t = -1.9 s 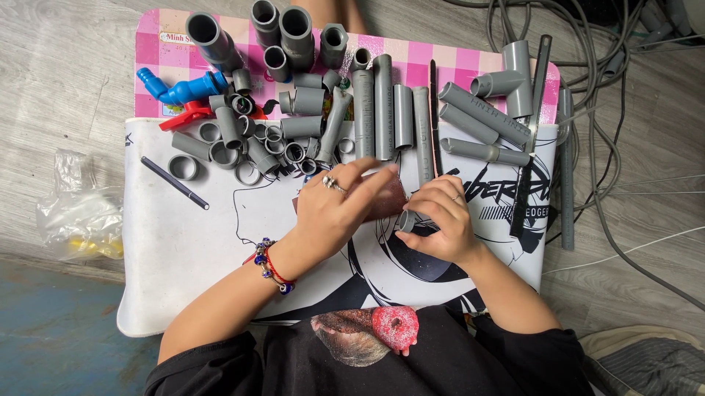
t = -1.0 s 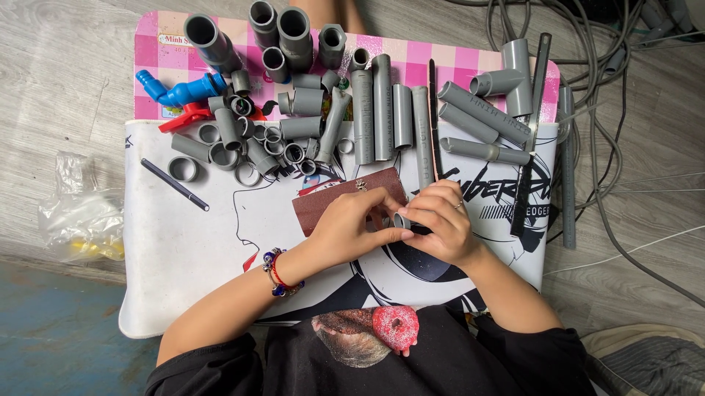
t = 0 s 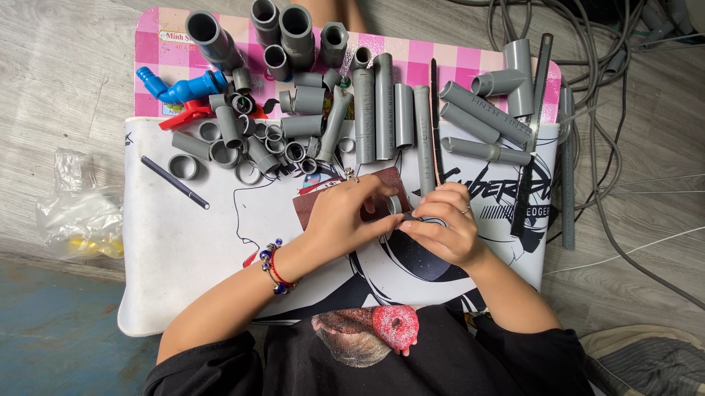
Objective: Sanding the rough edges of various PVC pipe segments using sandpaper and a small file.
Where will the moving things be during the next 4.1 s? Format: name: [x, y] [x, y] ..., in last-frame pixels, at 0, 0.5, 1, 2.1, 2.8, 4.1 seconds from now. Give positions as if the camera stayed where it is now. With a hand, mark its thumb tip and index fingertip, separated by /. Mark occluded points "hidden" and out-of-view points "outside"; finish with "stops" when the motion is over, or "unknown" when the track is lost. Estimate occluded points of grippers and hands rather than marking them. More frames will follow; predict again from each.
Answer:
thin gray PVC ring: [394, 205] [400, 211] [408, 223] [400, 201] [405, 203] [410, 211]
left hand: [394, 218]/[386, 194] [401, 227]/[405, 201] [410, 238]/[408, 214] [400, 205]/[398, 201] [398, 202]/[404, 204] [385, 183]/[380, 193]
right hand: [401, 223]/[403, 222] [424, 207]/[437, 213] [410, 211]/[416, 211] [415, 201]/[416, 203] [398, 223]/[409, 201] [416, 214]/[412, 198]

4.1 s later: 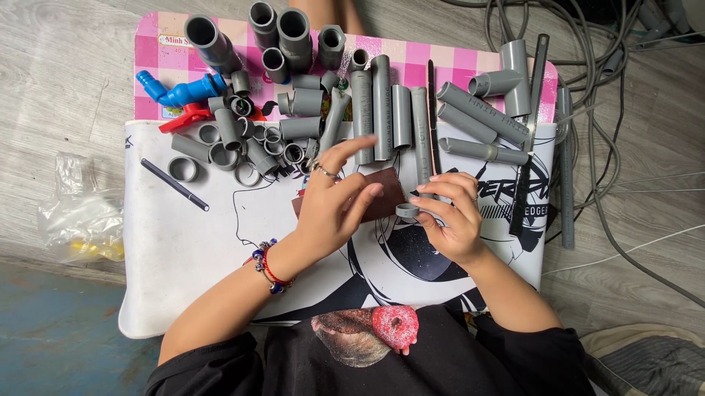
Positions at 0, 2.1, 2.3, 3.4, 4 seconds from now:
left hand: [381, 183]/[377, 193] [382, 198]/[409, 183] [382, 198]/[409, 185] [385, 202]/[409, 190] [386, 203]/[409, 194]

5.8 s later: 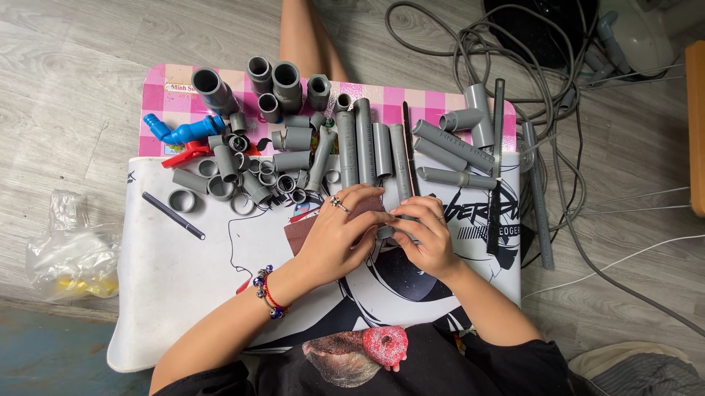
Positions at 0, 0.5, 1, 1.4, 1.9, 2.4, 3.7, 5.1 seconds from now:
thin gray PVC ring: [384, 232] [384, 232] [384, 232] [384, 232] [385, 232] [384, 232] [376, 221] hidden

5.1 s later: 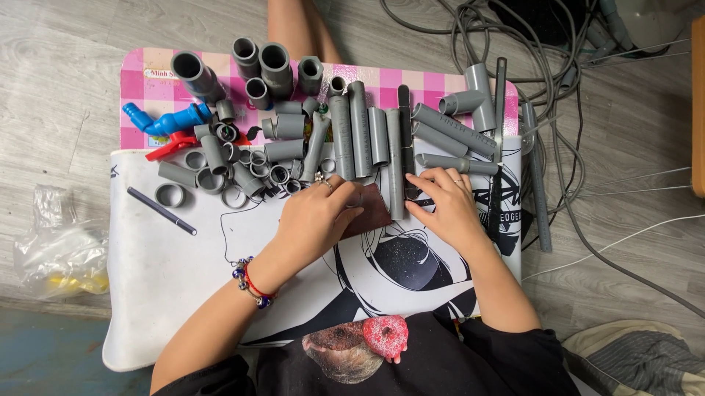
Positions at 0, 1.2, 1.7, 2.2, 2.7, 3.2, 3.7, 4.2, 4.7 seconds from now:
thin gray PVC ring: hidden hidden [376, 202] [374, 217] [386, 202] [374, 219] [381, 216] [384, 227] [379, 236]
left hand: [358, 211]/[353, 198] [346, 236]/[339, 204] [346, 236]/[339, 205] [348, 237]/[340, 206] [352, 235]/[339, 217] [351, 238]/[338, 218] [357, 238]/[339, 219] [376, 229]/[363, 218] [367, 227]/[363, 224]
right hand: [408, 200]/[410, 180] [366, 225]/[359, 214] [372, 212]/[371, 210] [371, 220]/[373, 222] [386, 209]/[385, 199] [373, 219]/[372, 207] [379, 224]/[383, 203] [396, 227]/[389, 224] [373, 245]/[374, 229]

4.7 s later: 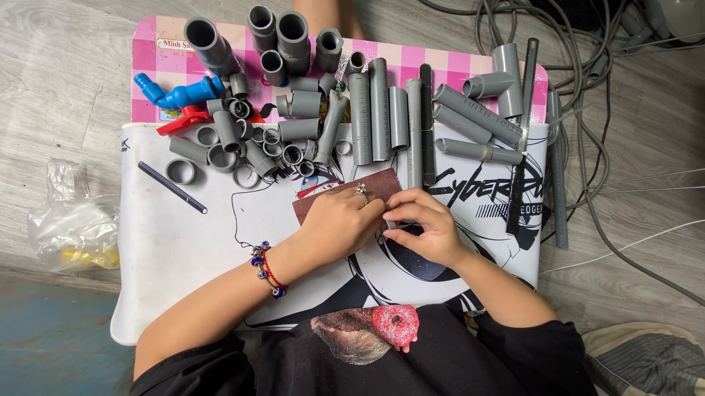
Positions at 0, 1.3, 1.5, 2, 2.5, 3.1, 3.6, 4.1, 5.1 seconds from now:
left hand: [378, 214]/[375, 210] [399, 238]/[391, 222] [397, 234]/[393, 222] [396, 237]/[392, 214] [392, 227]/[393, 213] [392, 230]/[395, 206] [390, 230]/[390, 211] [390, 228]/[391, 207] [391, 223]/[391, 205]

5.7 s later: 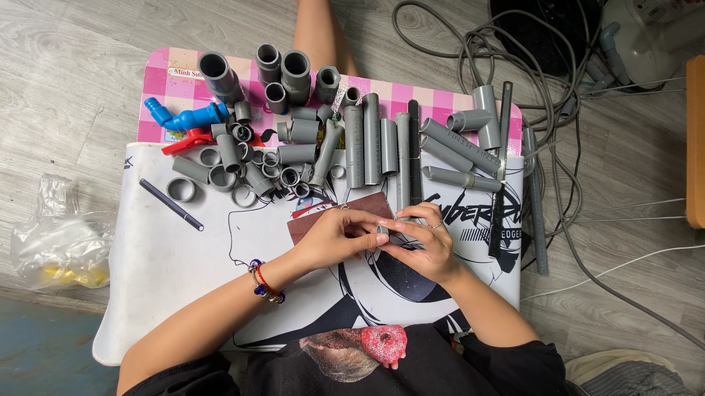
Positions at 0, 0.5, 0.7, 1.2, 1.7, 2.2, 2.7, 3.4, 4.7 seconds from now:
small gray PVC fitting: hidden hidden hidden hidden hidden hidden hidden [258, 153] [360, 224]
left hand: [383, 241]/[383, 225] [363, 205]/[372, 222] [350, 195]/[367, 188] [335, 185]/[344, 150] [256, 146]/[273, 121] [286, 186]/[289, 178] [265, 165]/[263, 153] [263, 159]/[263, 150] [356, 227]/[369, 219]
right hand: [379, 240]/[394, 224] [379, 244]/[391, 232] [378, 245]/[384, 236] [379, 245]/[380, 234] [377, 243]/[378, 232] [383, 235]/[379, 222] [383, 235]/[378, 222] [382, 236]/[377, 224] [389, 233]/[386, 219]

